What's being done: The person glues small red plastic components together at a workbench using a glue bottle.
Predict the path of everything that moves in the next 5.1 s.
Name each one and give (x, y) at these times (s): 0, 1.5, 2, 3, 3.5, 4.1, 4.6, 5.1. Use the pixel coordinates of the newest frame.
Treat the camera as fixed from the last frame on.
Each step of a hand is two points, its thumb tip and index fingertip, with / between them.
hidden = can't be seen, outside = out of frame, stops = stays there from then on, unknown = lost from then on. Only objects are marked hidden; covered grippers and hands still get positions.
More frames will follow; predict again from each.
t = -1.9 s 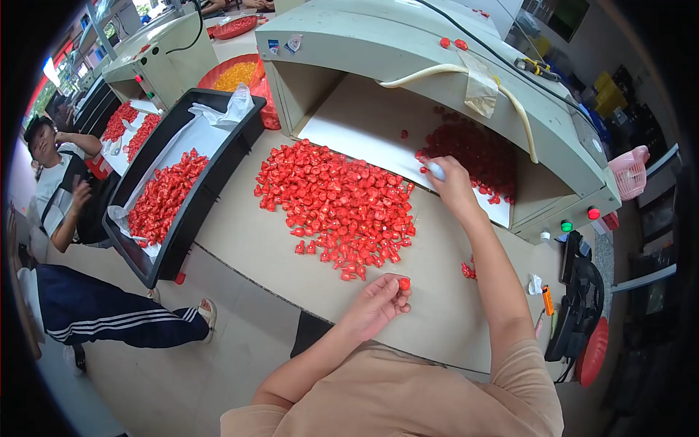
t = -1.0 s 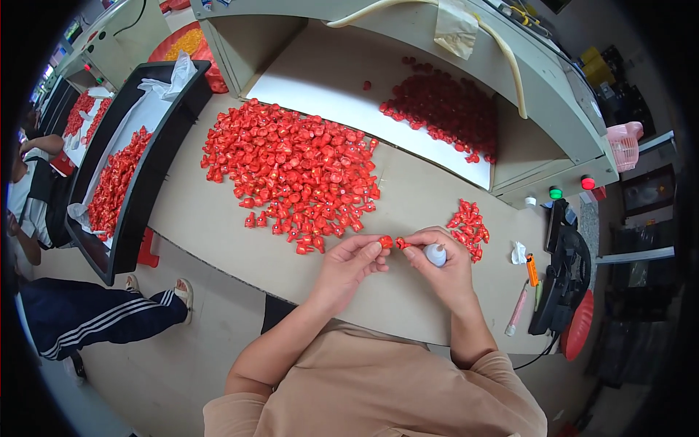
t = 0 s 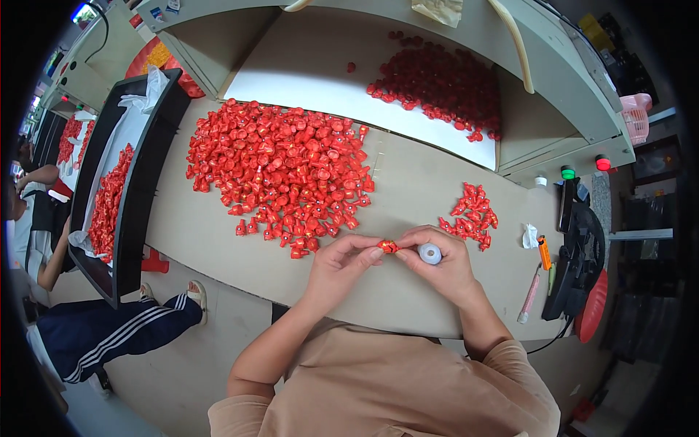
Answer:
small red plastic cap: (393, 248) (388, 253) (400, 243) (398, 239) (399, 240) (403, 235) (401, 240) (399, 248)
right hand: (401, 257)/(402, 245) (394, 260)/(393, 250) (407, 249)/(407, 245) (404, 249)/(399, 237) (405, 249)/(399, 238) (407, 242)/(406, 239) (404, 248)/(405, 243) (403, 255)/(404, 249)

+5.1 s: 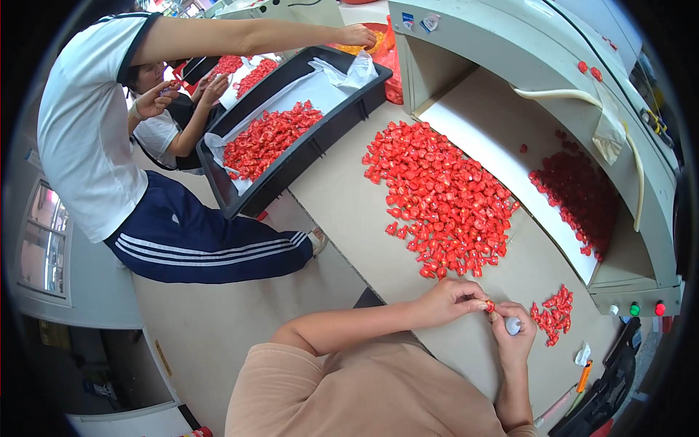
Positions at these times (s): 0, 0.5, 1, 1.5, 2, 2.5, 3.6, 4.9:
small white glue bottle: (512, 326) (504, 325) (505, 323) (544, 320) (546, 315) (537, 320) (515, 324) (520, 324)
red plastic cone-shaped body: (488, 306) (481, 302) (480, 300) (505, 315) stops
red plastic cone-shaped body: hidden hidden hidden hidden (492, 283) (478, 293) stops
left hand: (483, 305)/(485, 301) (474, 305)/(477, 299) (473, 303)/(477, 297) (499, 291)/(500, 281) (490, 287)/(493, 277) (470, 284)/(480, 288) stops
right hand: (493, 315)/(497, 311) (488, 316)/(492, 307) (489, 315)/(493, 306) (529, 309)/(533, 297) (529, 314)/(537, 302) (530, 327)/(541, 311) (494, 329)/(520, 316) (499, 326)/(523, 317)

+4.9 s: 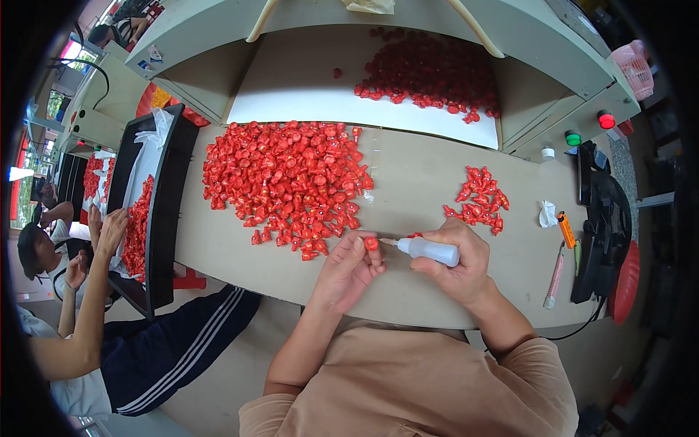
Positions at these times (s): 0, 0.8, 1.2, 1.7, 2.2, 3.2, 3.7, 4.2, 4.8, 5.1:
small white glue bottle: (429, 250) (430, 250) (431, 245) (430, 132) (400, 91) (426, 229) (423, 245) (419, 253) (419, 253) (416, 258)
small red plastic cap: hidden hidden hidden hidden hidden (386, 228) (380, 239) (379, 243) (378, 244) (376, 251)
left hand: (355, 238)/(371, 237) (353, 243)/(359, 228) (357, 243)/(360, 227) (345, 243)/(356, 229) (355, 238)/(368, 225) (351, 238)/(365, 231) (350, 241)/(363, 236) (359, 243)/(369, 241) (364, 248)/(370, 235) (364, 256)/(367, 242)
right hand: (405, 267)/(428, 241) (406, 266)/(430, 240) (412, 259)/(433, 237) (413, 141)/(416, 132) (397, 97)/(400, 85) (398, 231)/(394, 220) (394, 246)/(390, 234) (393, 250)/(388, 239) (393, 246)/(387, 238) (391, 255)/(383, 245)

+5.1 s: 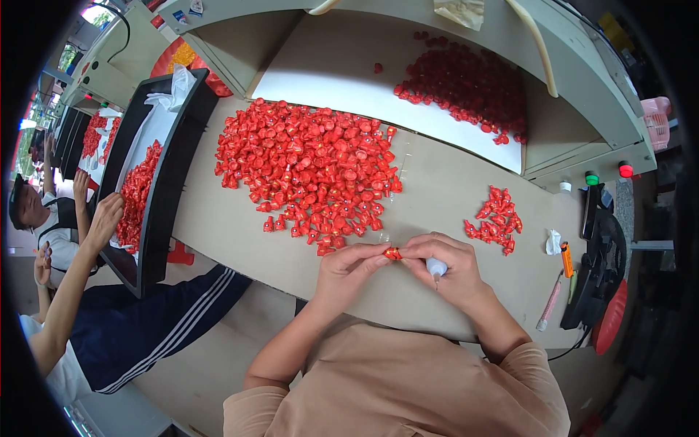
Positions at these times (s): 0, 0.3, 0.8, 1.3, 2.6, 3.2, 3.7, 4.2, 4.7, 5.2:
red plastic cone-shaped body: (390, 253) (390, 255) (400, 255) (400, 249) (400, 247) (401, 246) (405, 250) (394, 254) (396, 256) (389, 254)
small red plastic cap: (396, 256) (396, 257) (406, 255) (405, 251) (406, 248) (405, 249) (411, 251) (399, 256) (400, 257) (394, 256)
left hand: (381, 259)/(387, 245) (382, 261)/(387, 247) (390, 260)/(392, 248) (390, 257)/(393, 246) (390, 256)/(393, 245) (393, 257)/(397, 243) (396, 256)/(398, 248) (386, 262)/(388, 251) (388, 263)/(390, 252) (382, 261)/(384, 250)

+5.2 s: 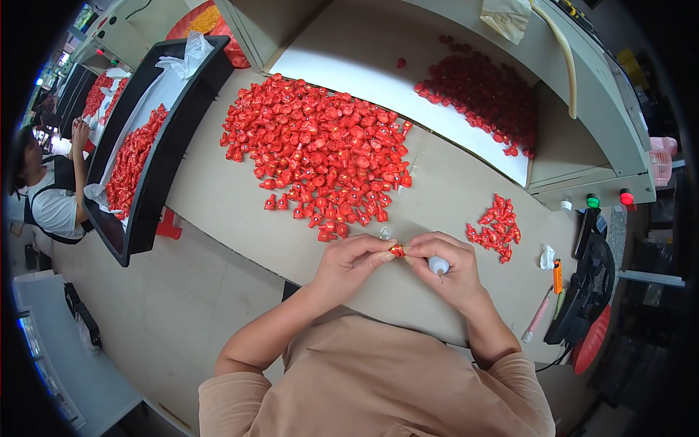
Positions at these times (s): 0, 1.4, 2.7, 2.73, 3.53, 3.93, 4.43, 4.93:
small white glue bottle: (438, 264) (453, 254) (445, 256) (446, 256) (497, 233) (496, 235) (494, 240) (490, 244)
red plastic cone-shaped body: (395, 250) (406, 245) (403, 253) (405, 253) (427, 248) stops
small red plastic cap: (401, 252) (418, 244) (410, 252) (412, 251) (429, 239) stops
red plastic piece: hidden hidden (219, 204) (219, 204) (219, 204) (220, 202) (268, 197) (313, 207)
left hand: (390, 256)/(393, 246) (400, 253)/(404, 241) (396, 253)/(399, 252) (397, 253)/(400, 252) (248, 206)/(223, 196) (229, 200)/(216, 204) (273, 208)/(261, 195) (315, 218)/(307, 197)
right hand: (413, 261)/(410, 251) (424, 248)/(424, 239) (416, 258)/(416, 246) (418, 257)/(417, 245) (473, 221)/(471, 205) (472, 221)/(469, 206) (470, 227)/(466, 212) (465, 235)/(465, 216)

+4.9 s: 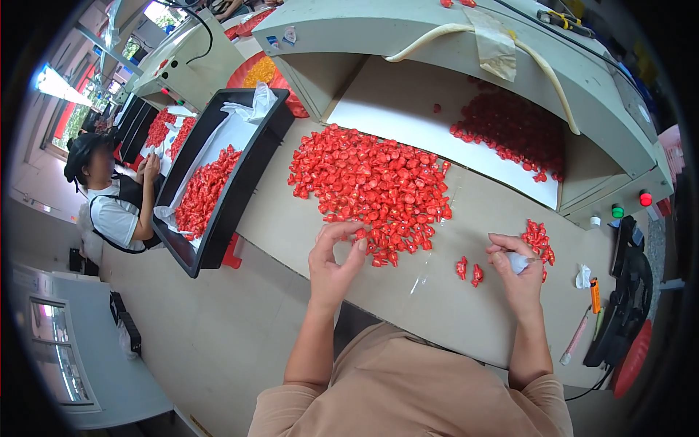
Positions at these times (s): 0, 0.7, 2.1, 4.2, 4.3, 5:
red plastic piece: (362, 233) (368, 228) (326, 213) (290, 227) (289, 227) (392, 247)
left hand: (363, 243)/(357, 226) (350, 231)/(366, 225) (318, 221)/(329, 213) (282, 231)/(288, 214) (282, 231)/(288, 215) (377, 239)/(399, 236)

